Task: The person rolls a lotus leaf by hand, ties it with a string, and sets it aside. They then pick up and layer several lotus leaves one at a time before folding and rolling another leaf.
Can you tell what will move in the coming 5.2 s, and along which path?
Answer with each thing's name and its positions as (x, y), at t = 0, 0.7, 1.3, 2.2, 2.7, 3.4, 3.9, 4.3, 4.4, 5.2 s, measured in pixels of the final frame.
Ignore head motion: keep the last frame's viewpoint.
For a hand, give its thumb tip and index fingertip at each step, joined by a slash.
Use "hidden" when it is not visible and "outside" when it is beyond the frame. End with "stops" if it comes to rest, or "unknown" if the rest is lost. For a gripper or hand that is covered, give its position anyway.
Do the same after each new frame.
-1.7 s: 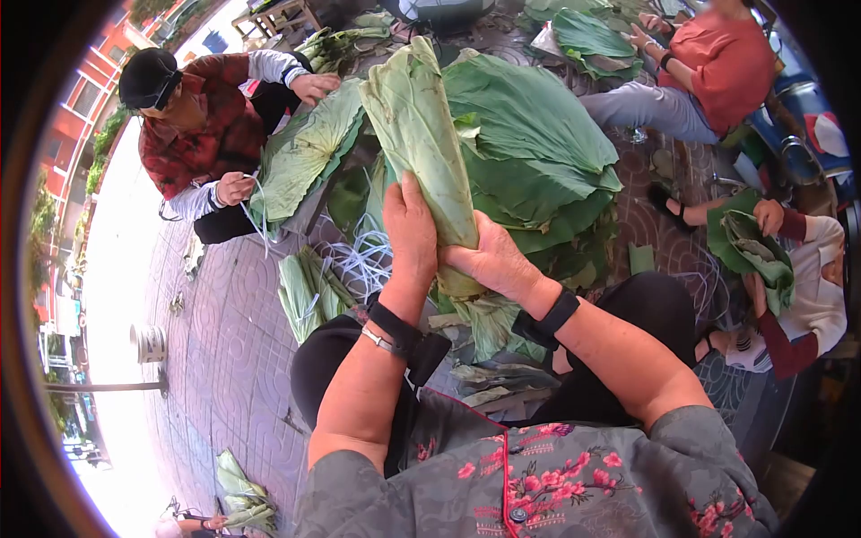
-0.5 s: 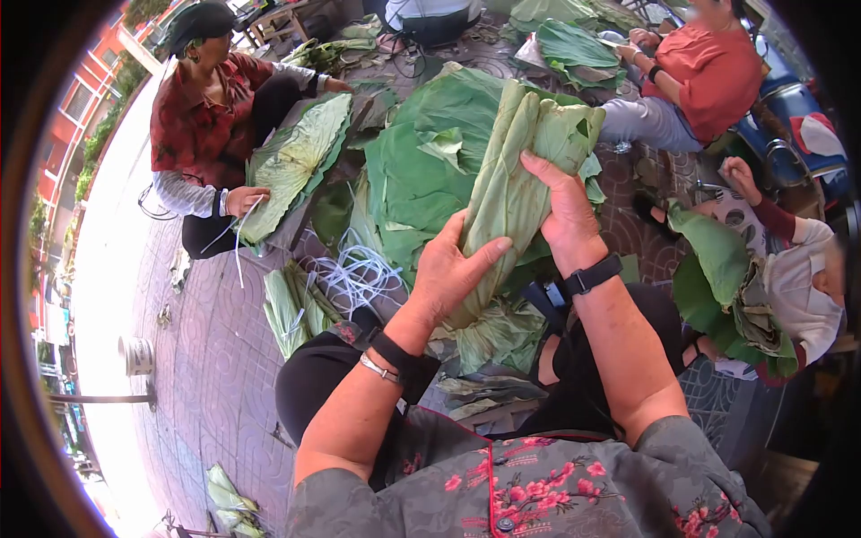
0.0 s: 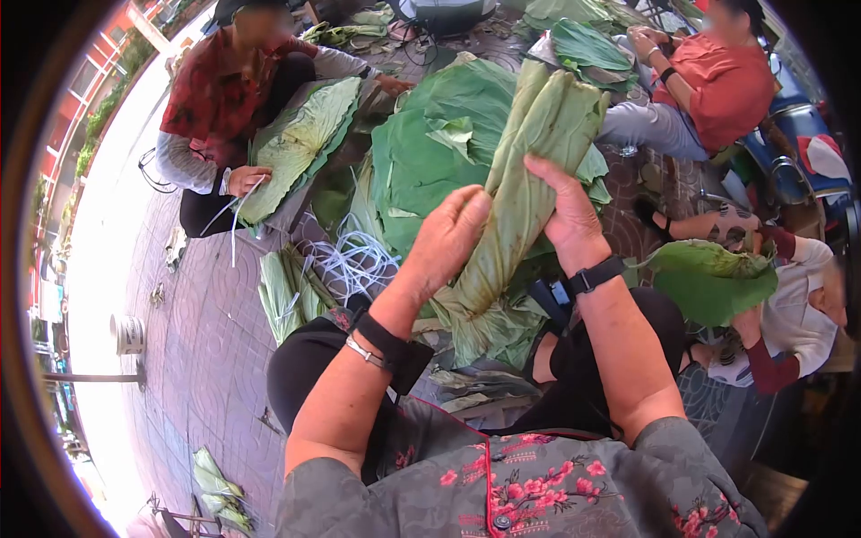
rolled lotus leaf bundle: (527, 188) (569, 163) (558, 173) (517, 189) (491, 222) (304, 172) (234, 249) (251, 246) (249, 246) (409, 201)
white plastic string: hidden hidden hidden hidden hidden hidden hidden (407, 303) (397, 291) (472, 228)
left hand: (483, 198)/(484, 195) (475, 231)/(478, 215) (507, 265)/(517, 233) (489, 228)/(470, 212) (487, 224)/(474, 201) (284, 181)/(298, 173) (194, 248)/(209, 240) (214, 250)/(230, 229) (213, 250)/(230, 227) (375, 181)/(418, 181)
right hand: (532, 160)/(525, 144) (594, 134)/(585, 119) (575, 141)/(562, 128) (510, 176)/(513, 153) (496, 185)/(493, 166) (423, 297)/(419, 292) (414, 292)/(415, 286) (402, 280)/(406, 280) (401, 281)/(405, 280) (457, 202)/(455, 204)

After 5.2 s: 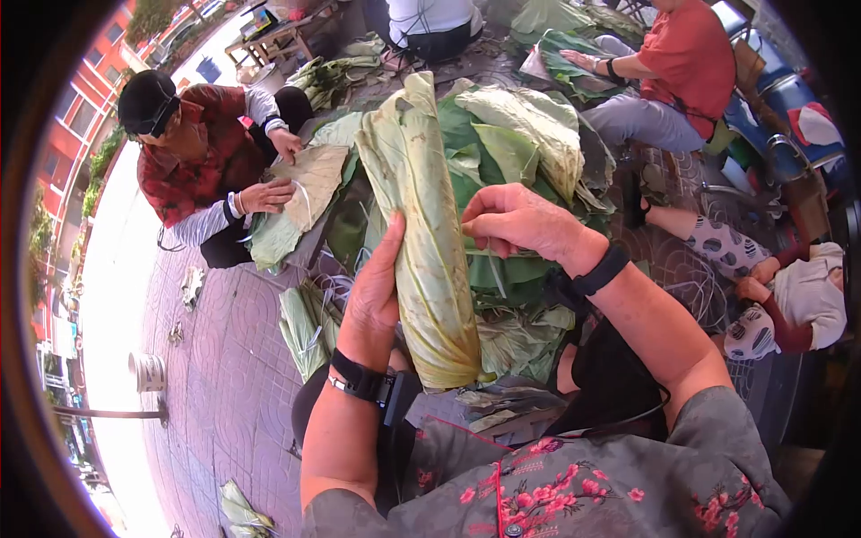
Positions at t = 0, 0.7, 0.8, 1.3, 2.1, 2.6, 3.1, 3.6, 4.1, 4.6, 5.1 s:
rolled lotus leaf bundle: (425, 231) (547, 172) (549, 173) (503, 160) (514, 152) (526, 158) stops
white plastic string: (487, 252) (535, 150) (541, 142) (474, 215) (448, 201) (434, 180) (461, 205) (468, 210) (466, 207) stops
left hand: (392, 216)/(432, 212) (470, 173)/(497, 177) (473, 172)/(500, 178) (462, 172)/(472, 181) (491, 215)/(480, 171) (467, 215)/(475, 167) (457, 212)/(448, 181) (479, 211)/(474, 194) (469, 206)/(469, 206) (461, 219)/(464, 200) (461, 210)/(462, 190)
right hand: (471, 228)/(469, 231) (521, 156)/(508, 165) (537, 136)/(518, 145) (489, 195)/(481, 187) (472, 211)/(468, 205) (470, 201)/(469, 210) (476, 211)/(472, 210) (479, 211)/(469, 205) (479, 205)/(472, 203) (479, 195)/(470, 194) (481, 198)/(473, 195)

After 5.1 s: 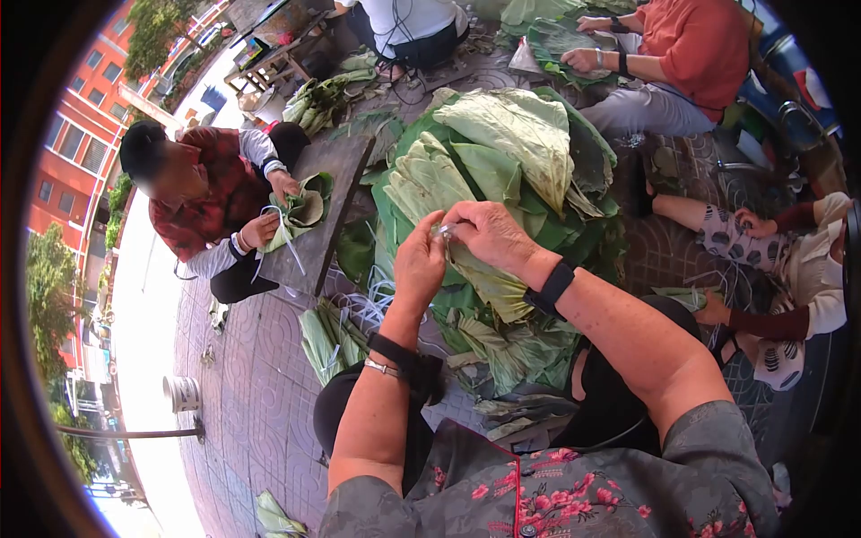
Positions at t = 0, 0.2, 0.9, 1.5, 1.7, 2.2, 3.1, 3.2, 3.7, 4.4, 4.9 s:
white plastic string: (443, 231) (445, 231) (433, 228) (443, 218) (445, 221) (434, 217) (435, 237) (430, 233) (427, 233) (440, 232) (434, 265)
left hand: (442, 237)/(442, 216) (444, 238)/(444, 221) (413, 226)/(413, 222) (428, 232)/(430, 236) (436, 227)/(439, 231) (440, 231)/(441, 230) (422, 229)/(422, 228) (418, 230)/(419, 230) (424, 215)/(425, 212) (447, 247)/(445, 240) (449, 242)/(446, 244)
right hand: (457, 226)/(449, 223) (458, 227)/(451, 223) (454, 218)/(451, 219) (460, 206)/(452, 212) (454, 201)/(449, 203) (447, 215)/(439, 211) (443, 225)/(440, 225) (445, 224)/(443, 224) (442, 244)/(441, 240) (447, 240)/(444, 241) (446, 248)/(444, 243)

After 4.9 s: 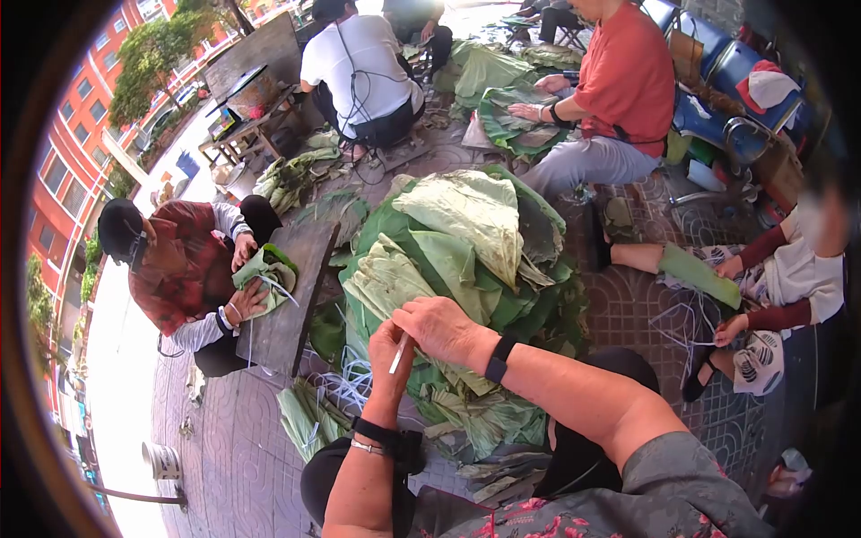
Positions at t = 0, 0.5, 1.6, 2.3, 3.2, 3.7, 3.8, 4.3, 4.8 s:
rolled lotus leaf bundle: (414, 307) (414, 307) (414, 307) (414, 307) (419, 309) (410, 326) (414, 302) (426, 285) (580, 203)
white plastic string: (401, 347) (414, 337) (417, 318) (412, 328) (429, 327) (406, 336) (413, 314) (419, 308) (585, 246)
left hand: (413, 325)/(411, 327) (410, 320)/(411, 325) (407, 320)/(409, 320) (395, 323)/(381, 321) (421, 326)/(402, 308) (379, 310)/(382, 304) (398, 315)/(384, 306) (453, 339)/(439, 317) (448, 346)/(440, 330)
right hand: (410, 332)/(408, 327) (415, 326)/(415, 322) (420, 319)/(413, 317) (429, 325)/(420, 316) (425, 285)/(419, 283) (407, 309)/(403, 305) (417, 290)/(413, 287) (423, 287)/(422, 264) (583, 222)/(600, 193)

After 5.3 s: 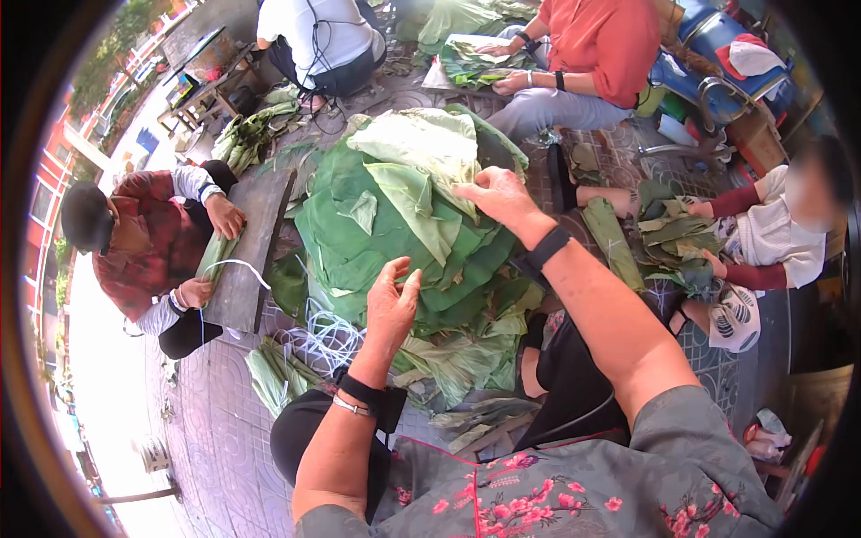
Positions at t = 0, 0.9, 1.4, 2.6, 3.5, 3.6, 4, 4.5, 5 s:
folded green lotus leaf: (417, 204) (311, 235) (313, 251) (337, 239) (352, 235) (355, 235) (365, 232) (362, 240) (354, 255)
pale dried lotus leaf: (430, 148) (409, 197) (387, 216) hidden hidden hidden hidden hidden hidden
left hand: (417, 274)/(408, 260) (338, 260)/(359, 251) (299, 265)/(314, 248) (365, 275)/(356, 267) (351, 302)/(326, 254) (355, 310)/(339, 255) (370, 281)/(351, 261) (348, 274)/(324, 270) (358, 293)/(313, 254)
right hand: (458, 189)/(477, 187) (380, 252)/(382, 237) (438, 251)/(427, 294) (404, 295)/(396, 274) (402, 257)/(398, 236) (402, 261)/(396, 240) (401, 255)/(399, 234) (403, 261)/(398, 237) (394, 287)/(385, 250)

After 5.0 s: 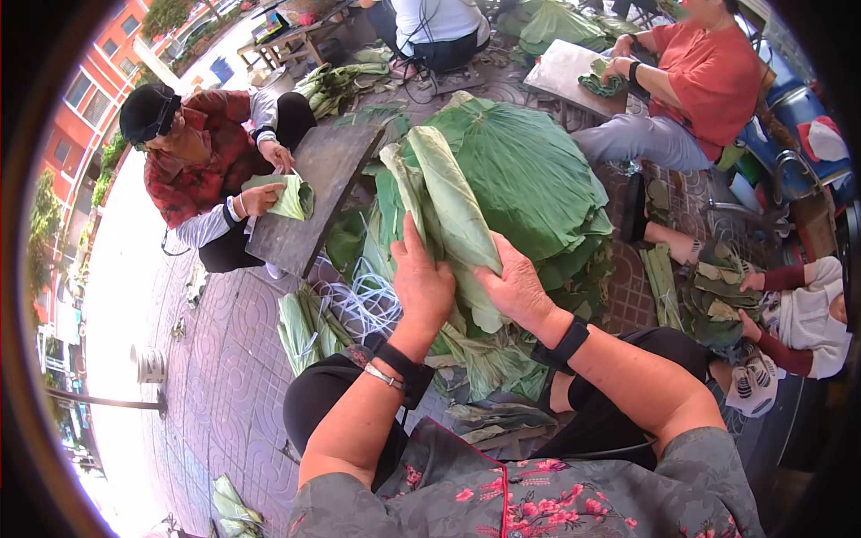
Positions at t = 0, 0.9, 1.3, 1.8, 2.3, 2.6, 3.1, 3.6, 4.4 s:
folded green lotus leaf: (447, 226) (440, 238) (431, 258) (416, 258) (438, 272) (467, 244) (503, 214) (516, 209) (519, 231)
left hand: (437, 265)/(402, 213) (438, 229)/(411, 220) (411, 227)/(405, 220) (357, 214)/(388, 204) (388, 206)/(416, 205) (424, 210)/(456, 210) (496, 271)/(505, 270) (502, 277)/(497, 254) (509, 268)/(512, 250)
right hand: (480, 268)/(480, 230) (463, 290)/(453, 250) (469, 302)/(452, 237) (476, 304)/(437, 249) (449, 271)/(452, 241) (470, 233)/(458, 232) (499, 196)/(495, 191) (515, 178)/(509, 168) (520, 174)/(509, 159)

